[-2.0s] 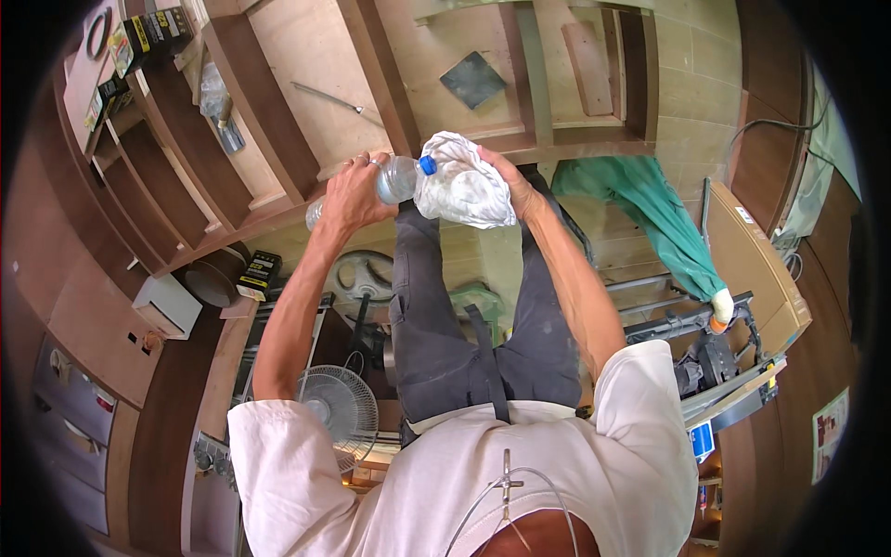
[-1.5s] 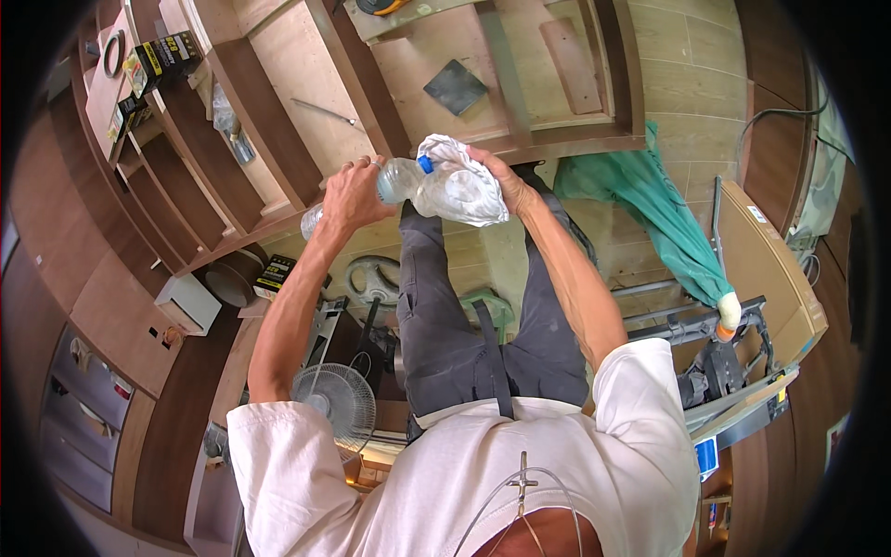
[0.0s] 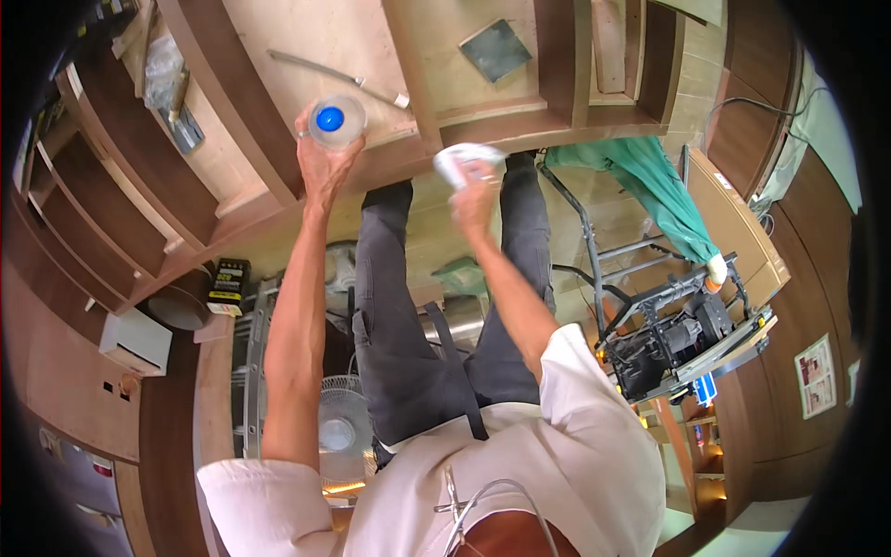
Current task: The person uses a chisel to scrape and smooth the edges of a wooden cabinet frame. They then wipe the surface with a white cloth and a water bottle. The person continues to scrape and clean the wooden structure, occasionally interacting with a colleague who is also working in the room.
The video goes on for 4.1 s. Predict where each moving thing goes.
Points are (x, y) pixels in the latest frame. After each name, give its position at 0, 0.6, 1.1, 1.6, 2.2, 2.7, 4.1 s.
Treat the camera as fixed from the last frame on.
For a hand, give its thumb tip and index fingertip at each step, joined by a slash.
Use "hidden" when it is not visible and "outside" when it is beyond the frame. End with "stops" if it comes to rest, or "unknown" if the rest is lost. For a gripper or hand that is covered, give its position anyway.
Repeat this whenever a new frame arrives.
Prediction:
white cloth: (466, 164) (499, 139) (523, 133) (525, 129) (492, 141) (516, 134) (571, 145)
left hand: (365, 134)/(317, 106) (352, 146)/(305, 124) (358, 147)/(309, 125) (348, 154)/(307, 132) (328, 162)/(309, 151) (338, 156)/(314, 152) (329, 165)/(321, 152)
right hand: (464, 184)/(456, 159) (494, 156)/(482, 136) (508, 142)/(495, 130) (503, 132)/(491, 116) (474, 158)/(452, 144) (495, 148)/(472, 141) (560, 135)/(565, 120)

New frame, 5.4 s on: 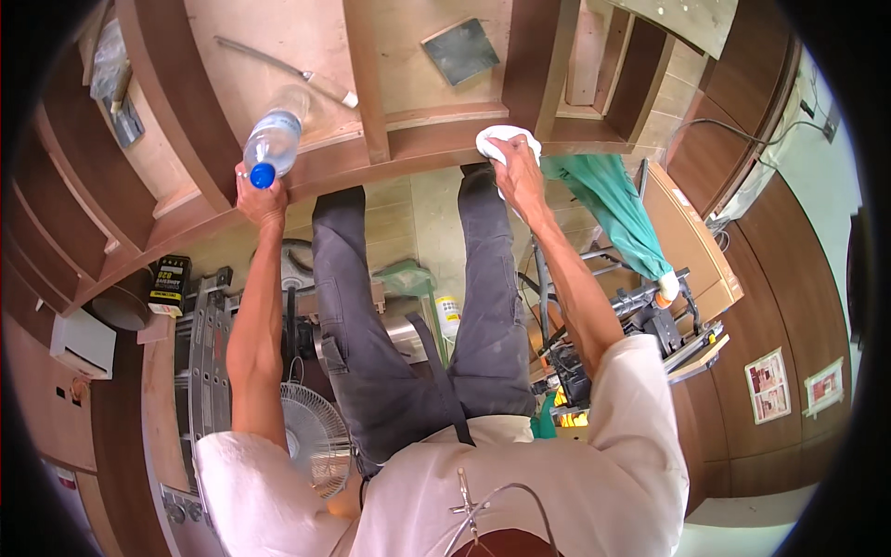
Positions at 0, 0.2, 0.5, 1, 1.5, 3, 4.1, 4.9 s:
white cloth: (508, 148) (482, 150) (476, 145) (509, 144) (450, 151) (419, 154) (502, 154) (413, 168)
left hand: (268, 174)/(249, 164) (273, 170)/(254, 163) (277, 163)/(257, 160) (280, 169)/(259, 161) (274, 173)/(257, 166) (273, 171)/(255, 163) (267, 173)/(251, 163) (247, 174)/(241, 171)
right hand: (494, 160)/(490, 142) (483, 167)/(465, 145) (480, 166)/(455, 148) (503, 163)/(480, 147) (448, 173)/(421, 154) (402, 187)/(383, 168) (481, 161)/(491, 142) (405, 186)/(403, 157)

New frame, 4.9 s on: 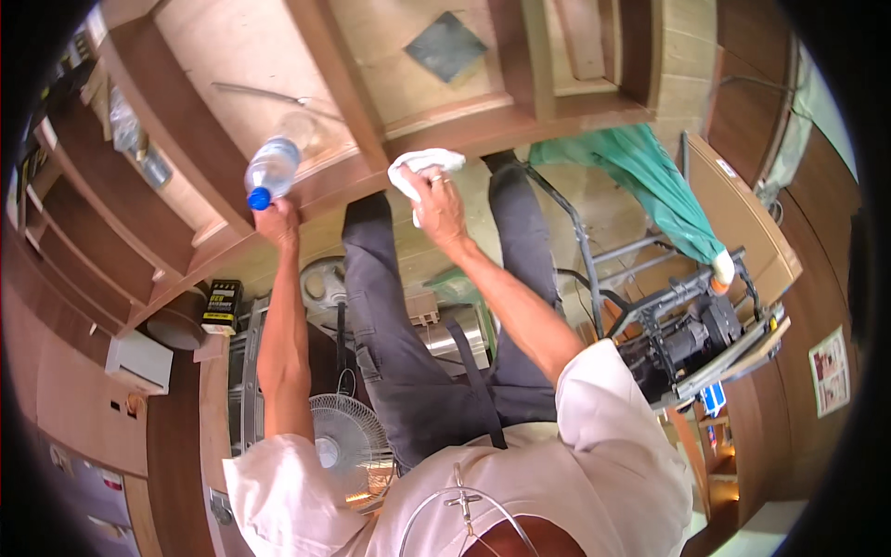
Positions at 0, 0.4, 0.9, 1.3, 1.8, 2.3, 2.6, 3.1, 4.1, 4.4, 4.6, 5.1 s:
white cloth: (425, 171) (616, 188) (569, 194) (512, 182) (464, 110) (471, 118) (478, 118) (472, 116) (491, 124) (399, 145) (377, 217) (354, 243)
left hand: (273, 196)/(267, 194) (437, 179)/(435, 150) (507, 146)/(512, 120) (481, 148)/(497, 151) (497, 111)/(484, 97) (505, 123)/(505, 111) (513, 122)/(510, 110) (508, 117)/(508, 102) (494, 129)/(494, 115) (417, 146)/(402, 141) (382, 207)/(375, 202) (341, 232)/(343, 215)
right hand: (420, 190)/(412, 161) (609, 189)/(621, 170) (582, 183)/(588, 158) (543, 166)/(528, 146) (559, 177)/(551, 170) (566, 187)/(558, 181) (571, 185)/(562, 181) (573, 190)/(566, 187) (570, 170)/(567, 161) (501, 158)/(489, 130) (482, 167)/(467, 141) (462, 200)/(443, 166)

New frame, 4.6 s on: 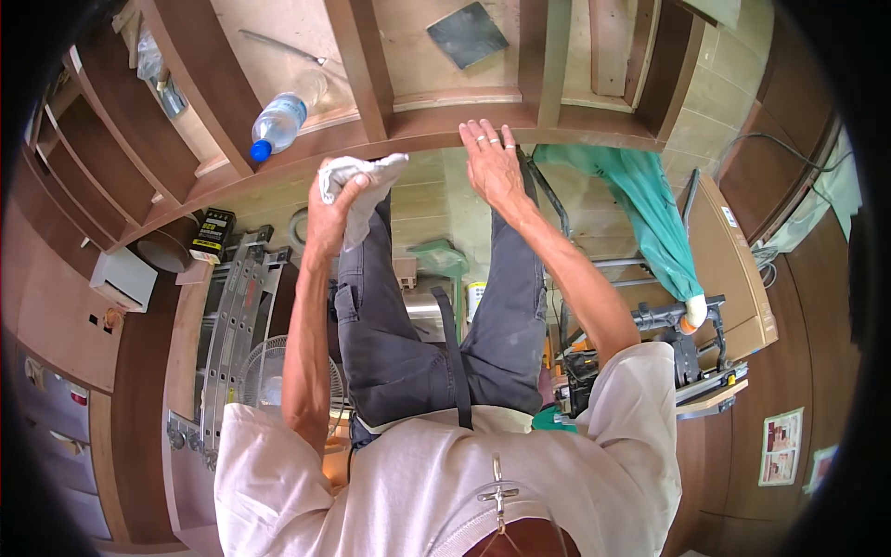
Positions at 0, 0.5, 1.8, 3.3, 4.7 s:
white cloth: (361, 185) (315, 210) (347, 168) (371, 200) (368, 148)
left hand: (366, 178)/(362, 171) (326, 193)/(332, 176) (319, 156)/(320, 150) (366, 189)/(367, 181) (339, 153)/(336, 151)
right hand: (476, 154)/(466, 126) (449, 181)/(437, 146) outside outside outside

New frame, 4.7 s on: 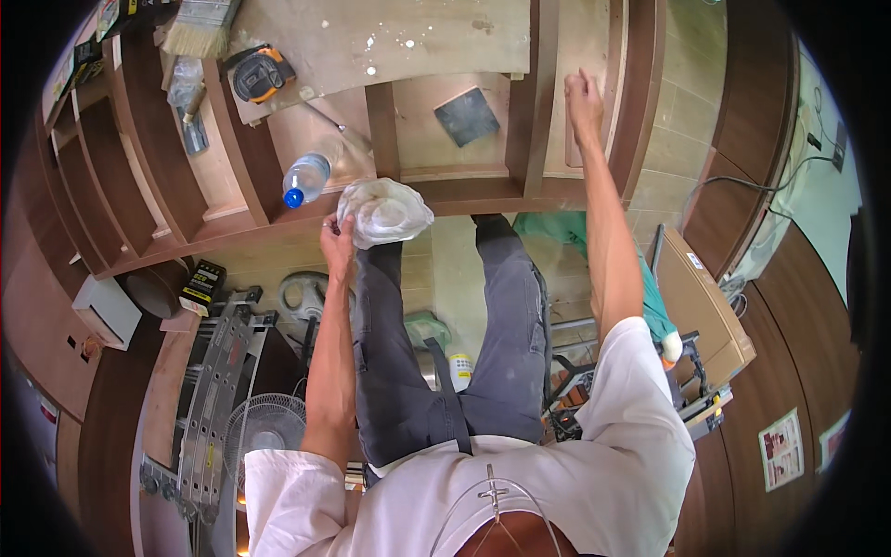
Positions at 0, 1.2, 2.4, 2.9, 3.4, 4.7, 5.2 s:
dark grey sandpaper sheet: (466, 117) (466, 117) (549, 175) (555, 19) outside hidden (559, 78)
paint-spattered plywood stool: (383, 31) (383, 31) (383, 31) outside outside outside (384, 35)
left hand: (350, 216)/(346, 214) (330, 179)/(278, 180) outside outside outside outside outside
right hand: (568, 78)/(578, 70) (535, 207)/(536, 187) (528, 184)/(559, 153) (540, 18)/(565, 1) outside outside (533, 79)/(562, 56)

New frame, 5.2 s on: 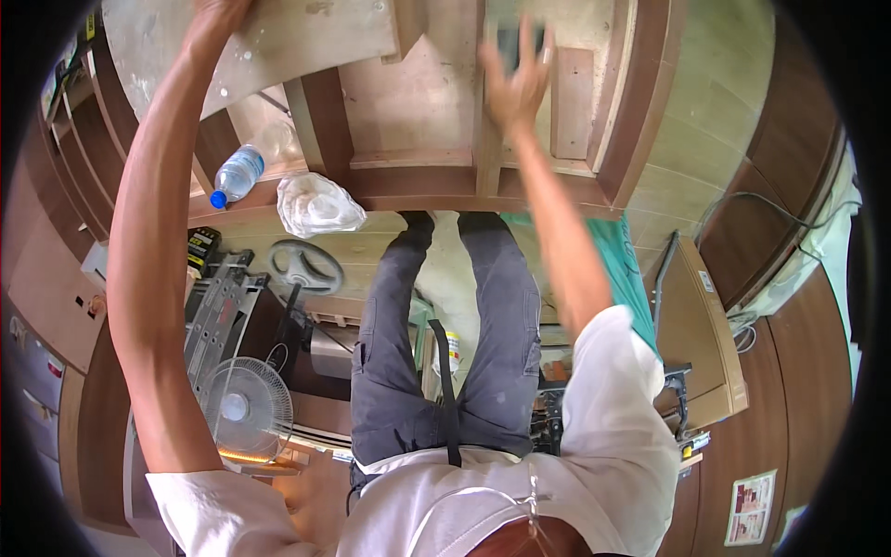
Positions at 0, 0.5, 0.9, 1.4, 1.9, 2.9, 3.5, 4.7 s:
white cloth: (319, 205) (319, 205) (319, 205) (319, 205) (309, 210) (340, 197) stops
dark grey sandpaper sheet: (518, 46) (502, 142) (472, 138) (473, 146) (495, 102) outside outside (484, 132)
paint-spattered plywood stool: (251, 42) (218, 63) outside hidden hidden hidden hidden hidden
right hand: (478, 50)/(525, 18) (477, 142)/(518, 111) (472, 162)/(467, 122) (485, 156)/(463, 127) (502, 126)/(475, 89) outside (500, 2)/outside (496, 141)/(465, 116)

